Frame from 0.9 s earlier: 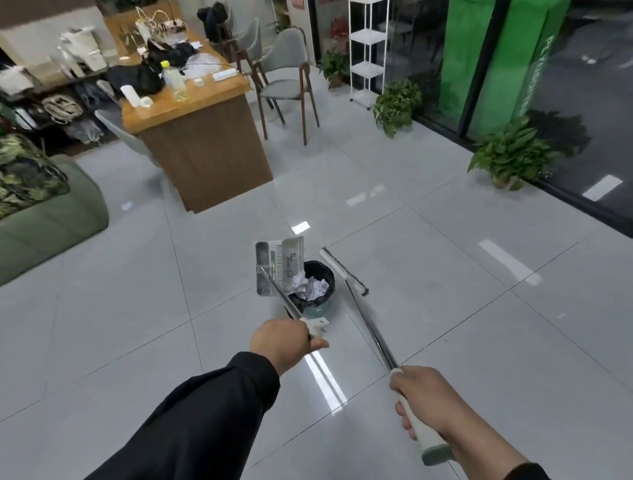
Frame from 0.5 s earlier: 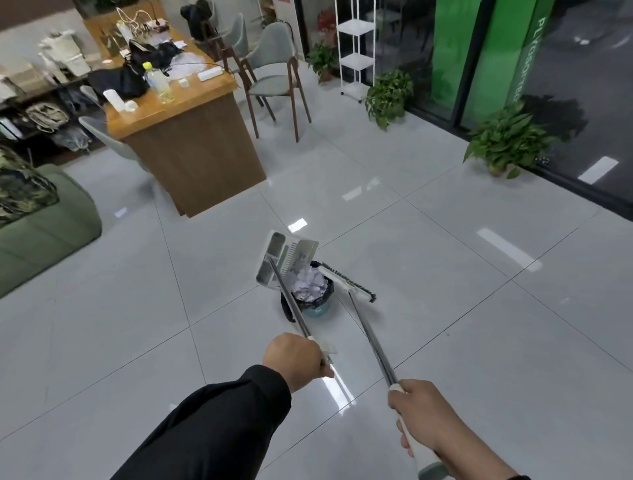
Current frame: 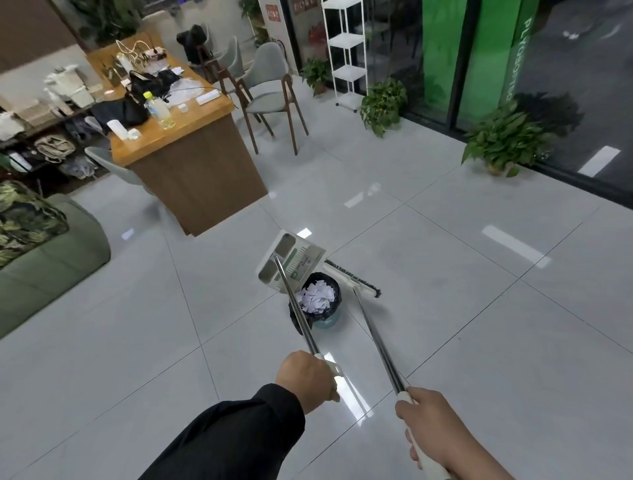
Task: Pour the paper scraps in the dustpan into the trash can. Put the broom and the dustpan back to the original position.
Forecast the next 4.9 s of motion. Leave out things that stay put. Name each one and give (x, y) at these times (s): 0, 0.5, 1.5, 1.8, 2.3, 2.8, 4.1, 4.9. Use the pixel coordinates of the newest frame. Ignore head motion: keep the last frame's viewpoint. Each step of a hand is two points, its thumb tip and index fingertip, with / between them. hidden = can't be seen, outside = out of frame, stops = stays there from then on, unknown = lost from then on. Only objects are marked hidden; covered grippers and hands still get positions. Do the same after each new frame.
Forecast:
long-handled dustpan: (289, 265) (291, 254) (119, 440) (92, 449) (92, 395) (122, 306) (224, 237) (234, 231)
broom with green-tipped handle: (378, 341) (382, 343) (113, 355) (37, 369) (45, 314) (85, 248) (219, 208) (231, 200)
trash can with black liner: (316, 302) (316, 302) (316, 302) (316, 302) (316, 302) (316, 302) (317, 305) (335, 319)
white paper scraps: (316, 296) (316, 296) (316, 296) (316, 296) (316, 296) (316, 296) (318, 299) (334, 314)
left hand: (336, 387)/(324, 382) (333, 374)/(311, 364) (96, 393)/(83, 419) (68, 385)/(49, 400) (93, 314)/(64, 337) (123, 261)/(106, 272) (209, 205)/(201, 213) (228, 188)/(218, 197)
right hand: (406, 416)/(410, 421) (405, 419)/(408, 425) (142, 370)/(140, 372) (41, 305)/(38, 330) outside/(46, 282) (64, 197)/(95, 217) (288, 288)/(287, 290) (300, 307)/(300, 310)

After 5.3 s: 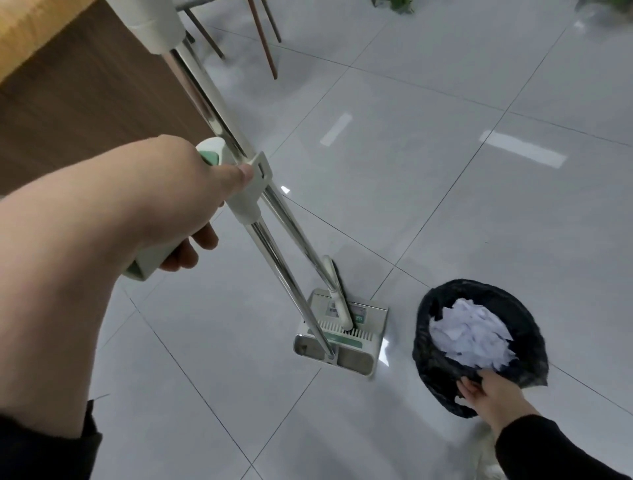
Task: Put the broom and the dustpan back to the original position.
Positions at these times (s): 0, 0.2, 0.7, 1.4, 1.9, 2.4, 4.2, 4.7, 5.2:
long-handled dustpan: (339, 337) (329, 347) (241, 304) outside outside outside hidden hidden hidden
broom with green-tipped handle: (277, 205) (270, 212) (209, 127) outside outside outside hidden hidden hidden
trash can with black liner: (479, 343) (466, 323) (527, 256) outside outside outside hidden hidden outside
white paper scraps: (471, 335) (456, 312) (504, 243) outside outside outside hidden hidden outside
left hand: (257, 161)/(221, 216) (247, 174)/(215, 221) (169, 178)/(140, 207) outside outside outside unknown
right hand: (478, 382)/(468, 378) (468, 363)/(463, 363) (616, 292)/(608, 294) outside outside outside unknown

